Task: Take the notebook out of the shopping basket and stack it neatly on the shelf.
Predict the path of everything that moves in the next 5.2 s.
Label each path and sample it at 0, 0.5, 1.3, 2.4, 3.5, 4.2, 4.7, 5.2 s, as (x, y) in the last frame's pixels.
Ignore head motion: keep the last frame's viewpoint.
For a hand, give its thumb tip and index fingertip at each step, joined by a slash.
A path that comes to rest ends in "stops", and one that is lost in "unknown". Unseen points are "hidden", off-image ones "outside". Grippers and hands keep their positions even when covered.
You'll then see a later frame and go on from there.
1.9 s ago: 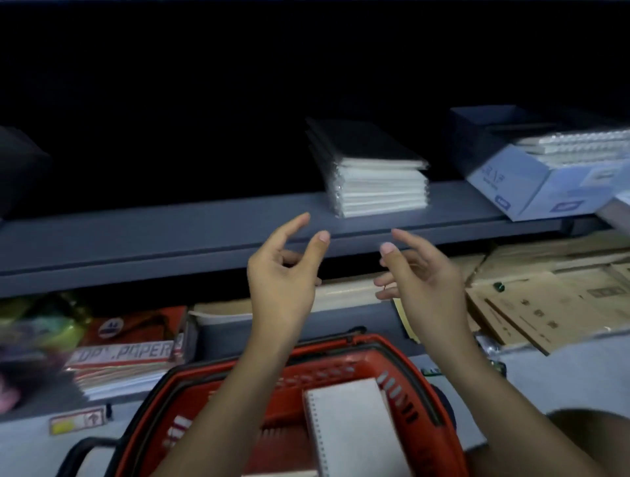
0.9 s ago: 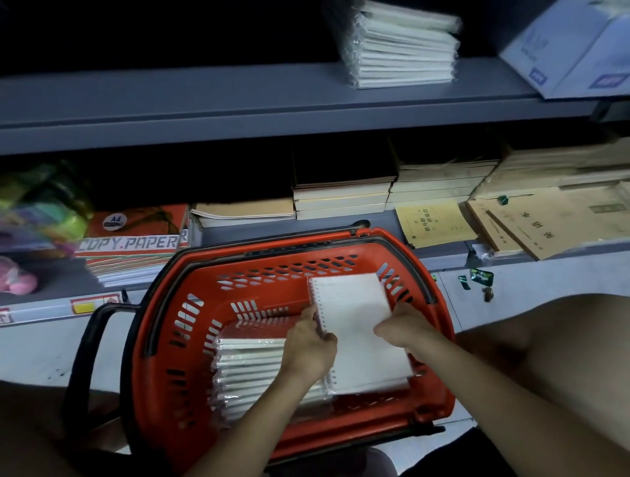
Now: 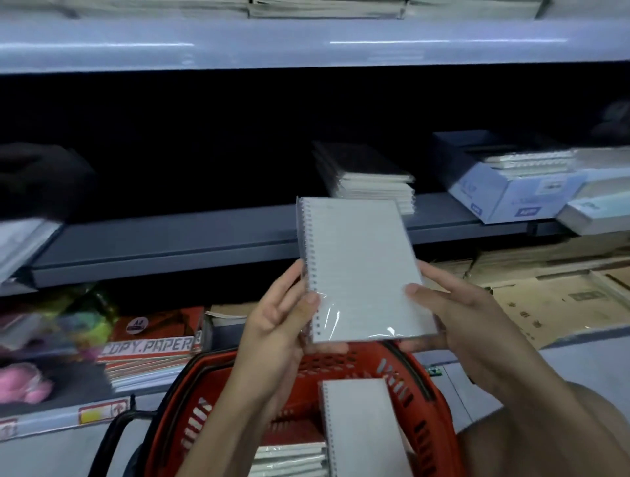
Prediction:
white spiral notebook: (364, 269) (371, 232) (365, 162) (363, 158) (363, 158) (363, 158) (363, 158) hidden
white spiral notebook: (364, 433) (364, 433) (364, 433) (364, 433) (364, 428) (387, 280) (387, 247) (371, 161)
left hand: (318, 297)/(309, 257) (328, 262)/(321, 231) (351, 179)/(339, 166) (322, 274)/(320, 267) (332, 419)/(334, 386) (333, 300)/(331, 271) (349, 292)/(336, 253) (363, 164)/(334, 151)
right hand: (408, 288)/(402, 257) (421, 268)/(416, 252) (407, 180)/(413, 176) (375, 274)/(372, 278) (384, 418)/(383, 414) (442, 278)/(431, 251) (438, 266)/(429, 242) (407, 165)/(401, 164)

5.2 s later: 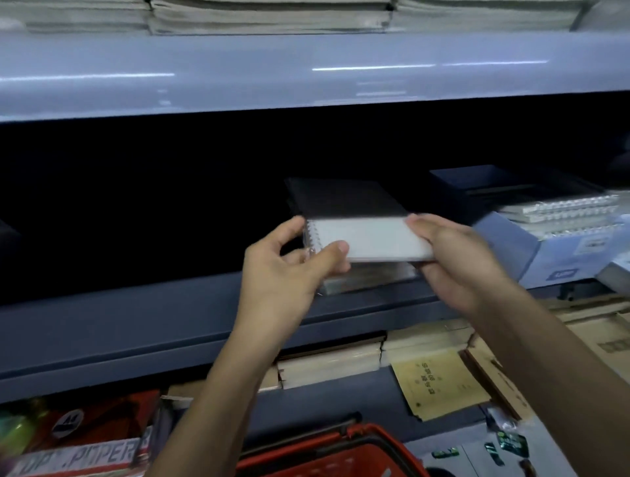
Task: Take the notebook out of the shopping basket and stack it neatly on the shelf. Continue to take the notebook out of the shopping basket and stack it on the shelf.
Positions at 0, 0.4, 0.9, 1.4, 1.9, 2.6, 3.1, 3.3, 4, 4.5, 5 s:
white spiral notebook: (356, 222) (351, 221) (336, 200) (348, 202) stops
wrapped spiral notebook with label: outside outside outside outside outside outside outside outside outside outside (133, 427)
left hand: (342, 235)/(304, 212) (355, 247)/(324, 219) (323, 226)/(306, 254) (291, 347)/(271, 318) outside outside outside outside outside/(175, 440) (50, 472)/(116, 423) outside/(106, 395)
right hand: (404, 222)/(396, 220) (421, 243)/(418, 233) (392, 216)/(396, 217) (362, 341)/(371, 315) outside outside outside outside (374, 468)/outside outside (260, 435)/(262, 397)

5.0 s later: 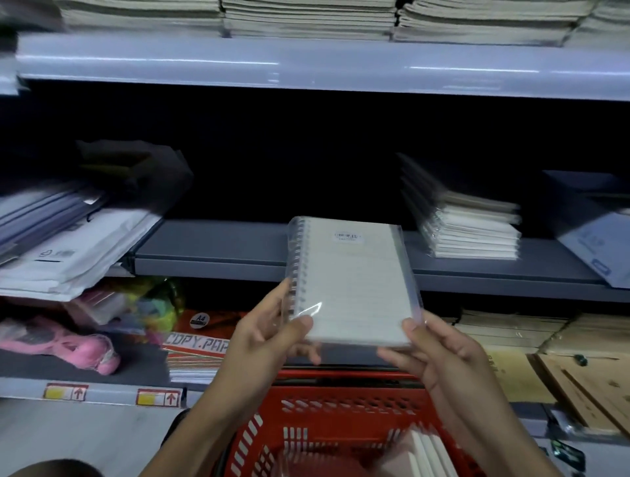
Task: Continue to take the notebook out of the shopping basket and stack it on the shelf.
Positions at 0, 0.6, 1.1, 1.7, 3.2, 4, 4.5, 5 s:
wrapped spiral notebook with label: (352, 282) (331, 229) stops
wrapped spiral notebook with label: (399, 458) (399, 458) (399, 458) (399, 458) (404, 473) (368, 410) (409, 380) (405, 389)
left hand: (311, 320)/(306, 274) (313, 251)/(301, 227) (313, 242)/(289, 216) (354, 416)/(337, 386) (361, 408)/(365, 426) (325, 433)/(337, 379) (322, 369)/(342, 373) (355, 417)/(340, 402)
right hand: (404, 323)/(396, 306) (358, 255)/(377, 242) (369, 236)/(387, 226) (395, 435)/(401, 431) (400, 455)/(407, 453) (436, 420)/(422, 401) (415, 419)/(418, 395) (400, 427)/(372, 418)

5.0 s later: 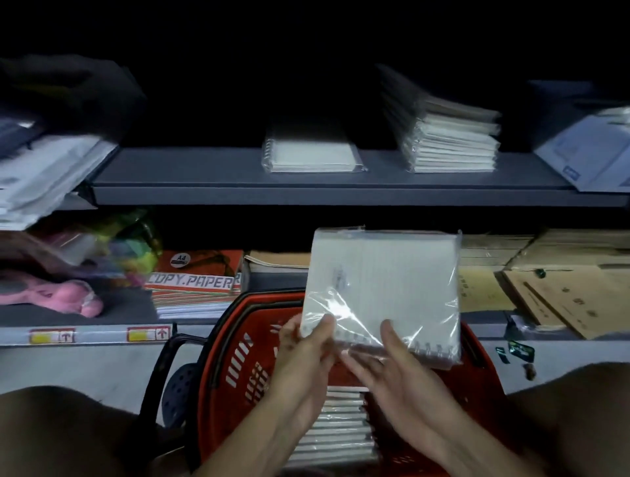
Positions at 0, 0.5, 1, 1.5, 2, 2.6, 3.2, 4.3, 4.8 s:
wrapped spiral notebook with label: (384, 293) (314, 301) (359, 279) (352, 191) (316, 140) (307, 132) stops
wrapped spiral notebook with label: (403, 398) (403, 398) (403, 398) (403, 398) (403, 398) (403, 398) (397, 380) (426, 310) (356, 287)
left hand: (337, 321)/(323, 313) (261, 261)/(263, 260) (311, 310)/(301, 248) (291, 208)/(288, 181) (274, 174)/(260, 148) (268, 146)/(256, 131) (345, 342)/(341, 332) (343, 329)/(349, 333) (319, 303)/(309, 252)
right hand: (378, 321)/(353, 319) (394, 312)/(372, 308) (413, 299)/(396, 288) (412, 204)/(387, 208) (355, 160)/(373, 156) (350, 145)/(357, 143) (385, 362)/(394, 347) (470, 274)/(480, 299) (412, 305)/(396, 297)

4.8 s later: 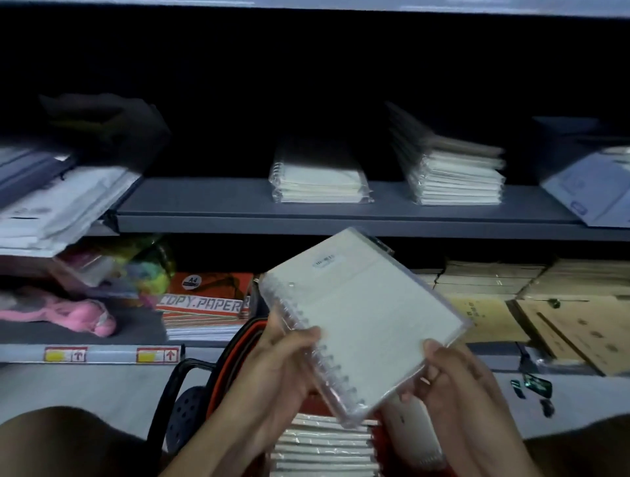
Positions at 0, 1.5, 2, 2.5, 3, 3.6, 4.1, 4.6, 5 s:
wrapped spiral notebook with label: (362, 323) (322, 172) (318, 169) (315, 158) (315, 158) (315, 158) (315, 158) hidden hidden
wrapped spiral notebook marked 10: (411, 433) (411, 433) (411, 433) (411, 433) (412, 412) (400, 413) (412, 347) (345, 253) (330, 227)
left hand: (326, 338)/(318, 285) (274, 164)/(276, 160) (279, 182)/(267, 169) (273, 177)/(261, 167) (332, 374)/(336, 369) (350, 393)/(354, 391) (371, 413)/(377, 419) (282, 285)/(299, 253) (275, 271)/(277, 233)
right hand: (417, 345)/(402, 333) (361, 172)/(363, 171) (359, 187)/(367, 184) (371, 178)/(387, 165) (408, 391)/(415, 383) (411, 400)/(416, 407) (474, 329)/(475, 343) (415, 317)/(403, 307) (404, 290)/(400, 261)

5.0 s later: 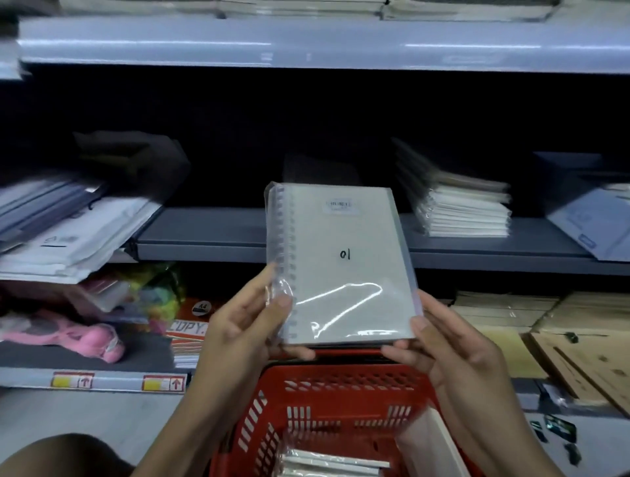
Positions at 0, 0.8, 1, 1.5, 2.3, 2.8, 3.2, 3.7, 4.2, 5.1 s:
wrapped spiral notebook marked 10: (343, 263) (330, 177) (324, 184) (326, 175) stops
wrapped spiral notebook with label: (431, 445) (431, 445) (431, 445) (431, 445) (431, 445) (432, 456) (437, 451) (422, 380) (366, 304) (347, 237)
left hand: (288, 302)/(290, 265) (285, 195)/(277, 179) (282, 180)/(272, 174) (298, 184)/(284, 173) (316, 307)/(313, 294) (346, 393)/(349, 387) (335, 392)/(338, 387) (352, 410)/(352, 435) (319, 338)/(311, 291) (291, 266)/(293, 238)
right hand: (414, 322)/(409, 294) (383, 209)/(379, 199) (369, 199)/(366, 201) (371, 195)/(369, 196) (397, 314)/(396, 318) (425, 451)/(445, 449) (444, 443)/(458, 447) (479, 395)/(456, 389) (407, 384)/(397, 359) (398, 305)/(406, 257)

